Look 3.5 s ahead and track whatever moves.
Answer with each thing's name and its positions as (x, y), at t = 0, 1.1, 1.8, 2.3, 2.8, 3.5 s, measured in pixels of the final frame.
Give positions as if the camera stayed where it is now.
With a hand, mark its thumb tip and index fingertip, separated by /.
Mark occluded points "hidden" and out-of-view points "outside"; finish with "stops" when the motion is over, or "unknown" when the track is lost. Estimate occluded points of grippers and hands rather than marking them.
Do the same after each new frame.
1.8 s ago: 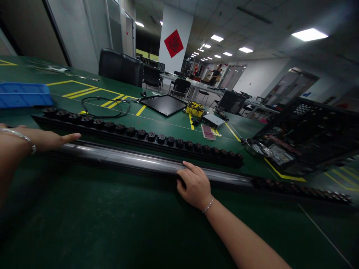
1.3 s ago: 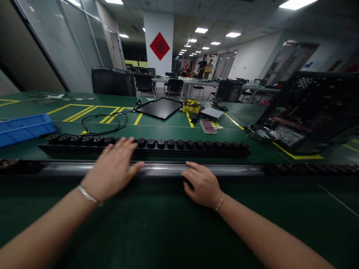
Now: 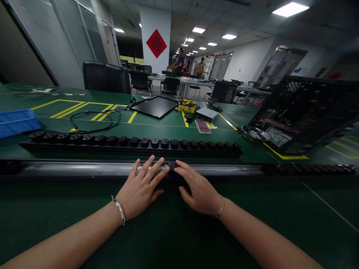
black socket module: (173, 167) hidden hidden (13, 167) stops
right hand: (184, 187)/(175, 170) (184, 180)/(182, 174) (184, 180)/(183, 174) (183, 180)/(181, 172) (256, 160)/(259, 163) (255, 160)/(257, 157)

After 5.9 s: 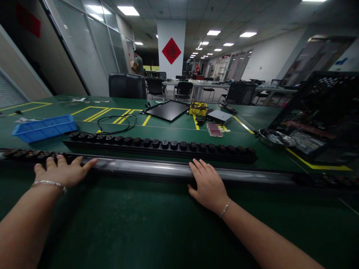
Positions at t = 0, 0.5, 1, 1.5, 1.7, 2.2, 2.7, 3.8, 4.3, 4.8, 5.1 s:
black socket module: hidden hidden hidden (283, 178) (268, 177) (196, 171) (198, 171) hidden (79, 159) stops
right hand: (191, 183)/(190, 164) (191, 183)/(189, 164) (252, 160)/(255, 155) (277, 164)/(284, 166) (264, 164)/(269, 162) (207, 178)/(197, 165) (209, 171)/(203, 166) (210, 172)/(203, 166) (248, 160)/(245, 156) (294, 173)/(304, 172) (308, 171)/(323, 174)

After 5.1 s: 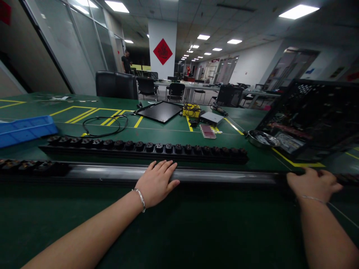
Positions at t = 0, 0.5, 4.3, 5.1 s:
black socket module: (293, 180) (277, 178) (32, 171) (32, 171)
black socket module: hidden hidden (307, 179) (252, 176)
left hand: (178, 180)/(177, 164) (179, 180)/(178, 164) (185, 196)/(189, 175) (183, 196)/(191, 175)
right hand: (292, 169)/(304, 171) (268, 166)/(275, 169) (300, 172)/(315, 170) (248, 162)/(251, 172)

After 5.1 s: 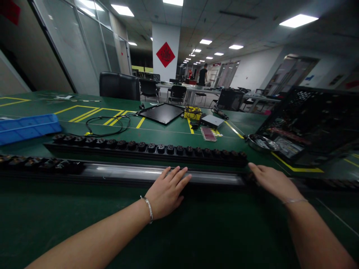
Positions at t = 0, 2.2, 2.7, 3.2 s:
black socket module: (251, 179) hidden hidden (57, 166)
right hand: (248, 165)/(251, 175) (197, 184)/(194, 177) (196, 186)/(196, 182) (196, 186)/(195, 181)

